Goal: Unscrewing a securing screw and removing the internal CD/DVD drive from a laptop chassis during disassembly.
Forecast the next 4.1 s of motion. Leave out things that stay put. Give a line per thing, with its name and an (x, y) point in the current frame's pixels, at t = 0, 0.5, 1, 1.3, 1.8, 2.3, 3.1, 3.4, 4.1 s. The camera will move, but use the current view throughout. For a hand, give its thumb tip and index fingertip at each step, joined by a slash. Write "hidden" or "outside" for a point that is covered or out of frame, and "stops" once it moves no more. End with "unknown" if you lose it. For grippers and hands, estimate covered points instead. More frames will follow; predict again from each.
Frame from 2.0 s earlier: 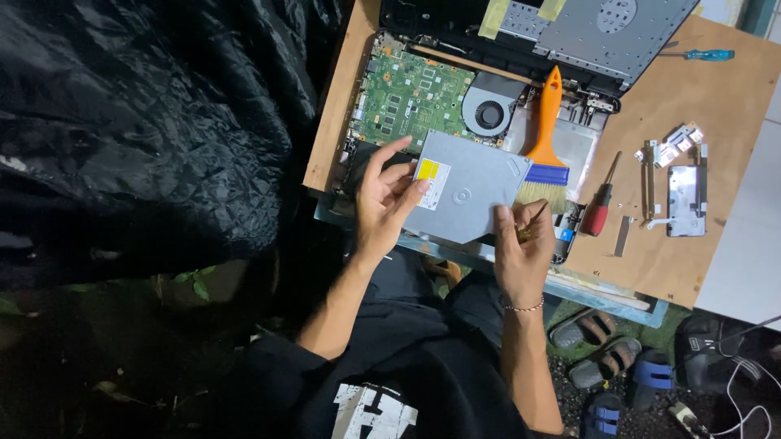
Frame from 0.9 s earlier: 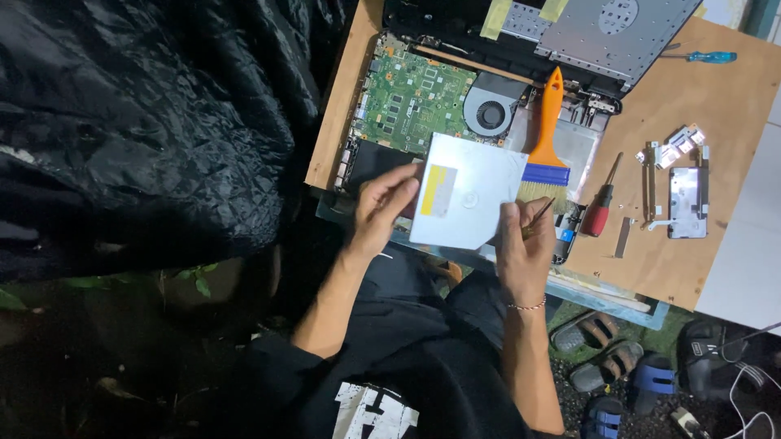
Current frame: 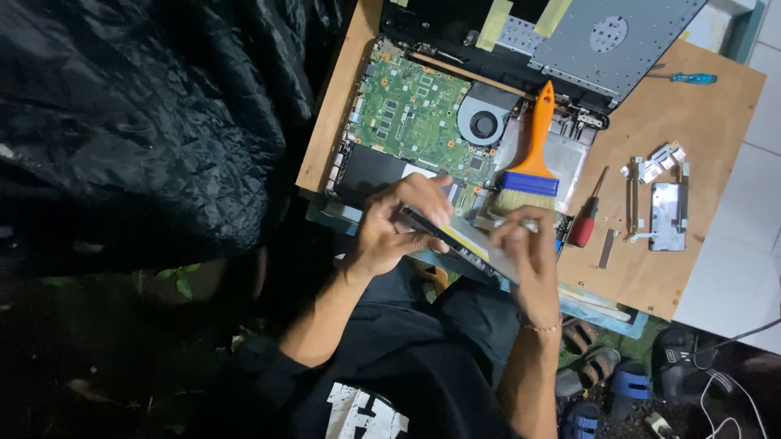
silver CD/DVD drive with yellow label: (464, 241) (468, 228) (472, 227) (472, 227) stops
yellow-handled screwdriver: (560, 273) (590, 304) (547, 286) (542, 286) (506, 290) (515, 280) (510, 276) (520, 273) (514, 283)
left hand: (456, 253)/(440, 223) (458, 245)/(445, 223) (462, 244)/(453, 226) (459, 245)/(454, 225) (459, 245)/(455, 226) (456, 242)/(451, 221) (460, 246)/(455, 225) (461, 243)/(457, 225) (467, 244)/(466, 225)
right hand: (518, 226)/(509, 216) (572, 279)/(576, 272) (525, 274)/(522, 258) (515, 272)/(512, 259) (483, 272)/(487, 258) (489, 264)/(488, 252) (489, 258)/(486, 244) (497, 258)/(492, 244) (489, 264)/(490, 253)

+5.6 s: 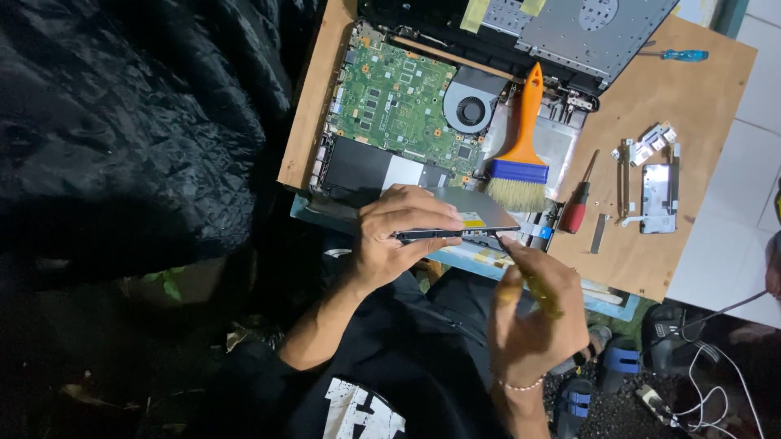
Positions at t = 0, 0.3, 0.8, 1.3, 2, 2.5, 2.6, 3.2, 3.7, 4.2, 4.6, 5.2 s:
silver CD/DVD drive with yellow label: (467, 216) (468, 215) (470, 214) (470, 212) (465, 210) (458, 204) (458, 206) (459, 206) (460, 205) (459, 205) (445, 206) (455, 172)
yellow-handled screwdriver: (538, 288) (529, 285) (552, 302) (551, 287) (574, 309) (555, 184) (546, 165) (676, 143) (748, 101) (734, 102) (516, 235) (533, 202)
orange and blue paintbrush: (524, 149) (524, 149) (524, 149) (524, 149) (524, 149) (524, 149) (525, 150) (684, 132) (713, 80) (688, 88) stops
left hand: (460, 243)/(457, 224) (461, 242)/(459, 224) (464, 243)/(461, 222) (465, 240)/(464, 220) (460, 237)/(457, 218) (459, 225)/(456, 209) (458, 224)/(456, 210) (455, 229)/(453, 205) (455, 228)/(456, 208) (453, 225)/(455, 206) (451, 219)/(441, 202) (405, 154)/(406, 130)
right hand: (517, 261)/(521, 255) (507, 257)/(520, 249) (529, 282)/(541, 264) (524, 269)/(528, 254) (536, 280)/(537, 264) (535, 177)/(558, 163) (505, 168)/(549, 152) (639, 138)/(677, 130) (694, 113)/(714, 67) (717, 99)/(737, 74) (478, 208)/(467, 183) (507, 173)/(487, 201)

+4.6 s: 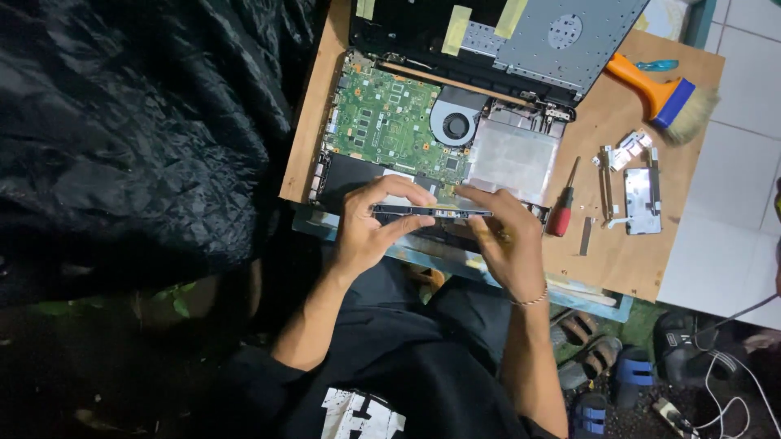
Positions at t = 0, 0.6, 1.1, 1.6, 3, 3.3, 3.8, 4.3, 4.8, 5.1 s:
silver CD/DVD drive with yellow label: (434, 210) (445, 179) (448, 170) (446, 180) (596, 195) (694, 178) (645, 178) (628, 176) stops
yellow-handled screwdriver: (503, 234) (518, 203) (505, 227) (506, 235) (655, 258) (687, 265) (606, 228) (597, 224) (635, 241) (559, 242)
left hand: (440, 220)/(429, 205) (397, 165)/(398, 143) (403, 188)/(398, 153) (412, 206)/(397, 146) (364, 159)/(371, 142) (371, 160)/(371, 143) (379, 157)/(375, 140) (382, 159)/(376, 142) stops
right hand: (467, 211)/(455, 188) (492, 178)/(476, 204) (476, 206)/(461, 204) (482, 212)/(467, 214) (637, 228)/(618, 249) (700, 223)/(695, 238) (617, 197)/(623, 188) (609, 213)/(606, 189) (631, 238)/(635, 220) (570, 252)/(568, 231)

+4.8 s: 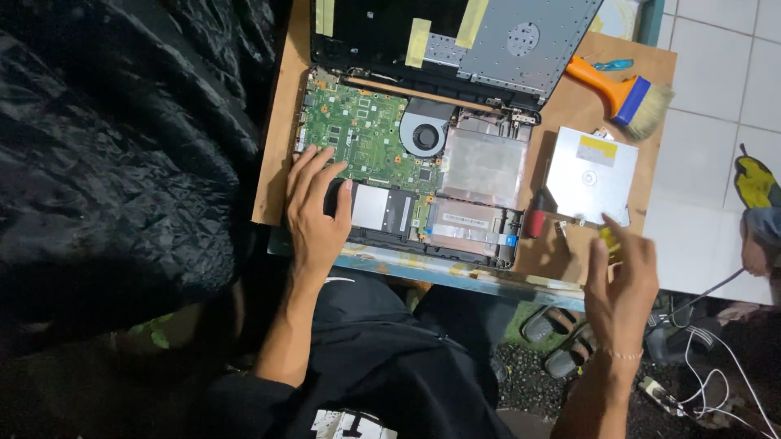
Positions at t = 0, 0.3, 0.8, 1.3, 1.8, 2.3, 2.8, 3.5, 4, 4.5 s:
yellow-handled screwdriver: (607, 240) (535, 245) (546, 212) (512, 218) (531, 217) (442, 200) (443, 199) (493, 211) (477, 205) (446, 224)
left hand: (349, 179)/(346, 165) (350, 182)/(347, 166) (398, 211)/(377, 172) (401, 228)/(388, 184) (356, 192)/(346, 168) (272, 182)/(260, 162) (329, 189)/(316, 166) (362, 214)/(344, 169) (337, 201)/(319, 173) (286, 220)/(292, 210)
right hand: (603, 238)/(606, 219) (547, 255)/(543, 235) (544, 222)/(540, 208) (499, 220)/(500, 211) (533, 215)/(514, 201) (431, 204)/(413, 202) (428, 201)/(416, 195) (487, 205)/(488, 197) (468, 197)/(466, 186) (435, 216)/(434, 205)

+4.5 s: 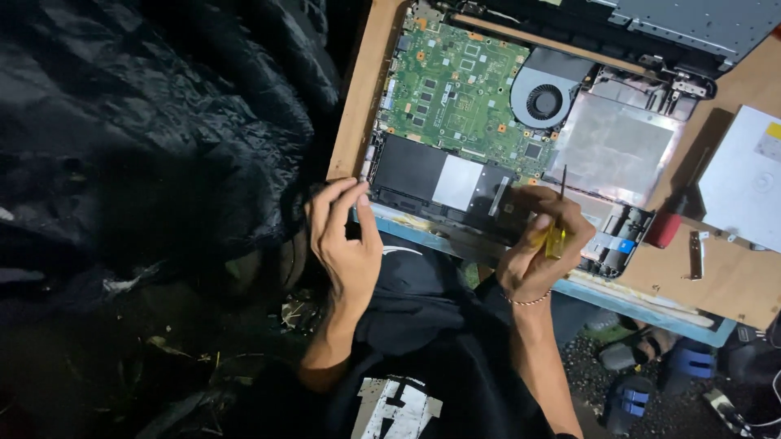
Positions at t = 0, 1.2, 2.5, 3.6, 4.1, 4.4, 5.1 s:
yellow-handled screwdriver: (556, 232) (576, 227) (596, 223) (578, 214) (584, 216) stops
black cover plate with silver patch: (439, 178) (442, 175) (444, 179) (444, 180) (444, 185) (444, 185) (425, 195)
left hand: (361, 195)/(369, 185) (380, 187)/(368, 189) (393, 175)/(368, 168) (392, 165)/(384, 146) (392, 168)/(383, 152) (391, 168)/(382, 152) (382, 156)/(381, 140)
right hand: (545, 220)/(543, 204) (571, 211)/(559, 197) (590, 206)/(580, 200) (567, 192)/(561, 191) (574, 194)/(566, 193) (572, 194)/(564, 191) (580, 194)/(570, 189)

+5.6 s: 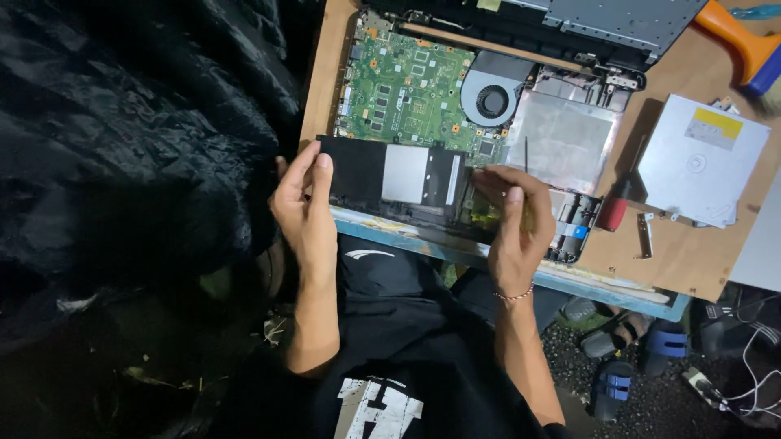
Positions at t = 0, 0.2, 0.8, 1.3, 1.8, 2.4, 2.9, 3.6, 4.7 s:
yellow-handled screwdriver: (527, 205) (532, 207) (487, 243) (467, 223) (678, 238) (754, 225) hidden hidden (562, 166)
black cover plate with silver patch: (388, 173) (420, 171) (427, 177) (428, 184) (657, 148) (737, 162) (728, 170) stops
left hand: (329, 160)/(320, 144) (357, 152)/(347, 133) (376, 149)/(369, 132) (376, 150)/(373, 135) (367, 157)/(362, 113) (406, 148)/(382, 100) (407, 148)/(380, 103) (399, 141)/(383, 100) (426, 155)/(400, 105)
right hand: (516, 187)/(497, 175) (532, 196)/(519, 174) (415, 237)/(471, 218) (434, 222)/(459, 210) (625, 194)/(690, 212) (681, 185)/(756, 218) outside (709, 338)/(703, 319) (559, 153)/(555, 151)

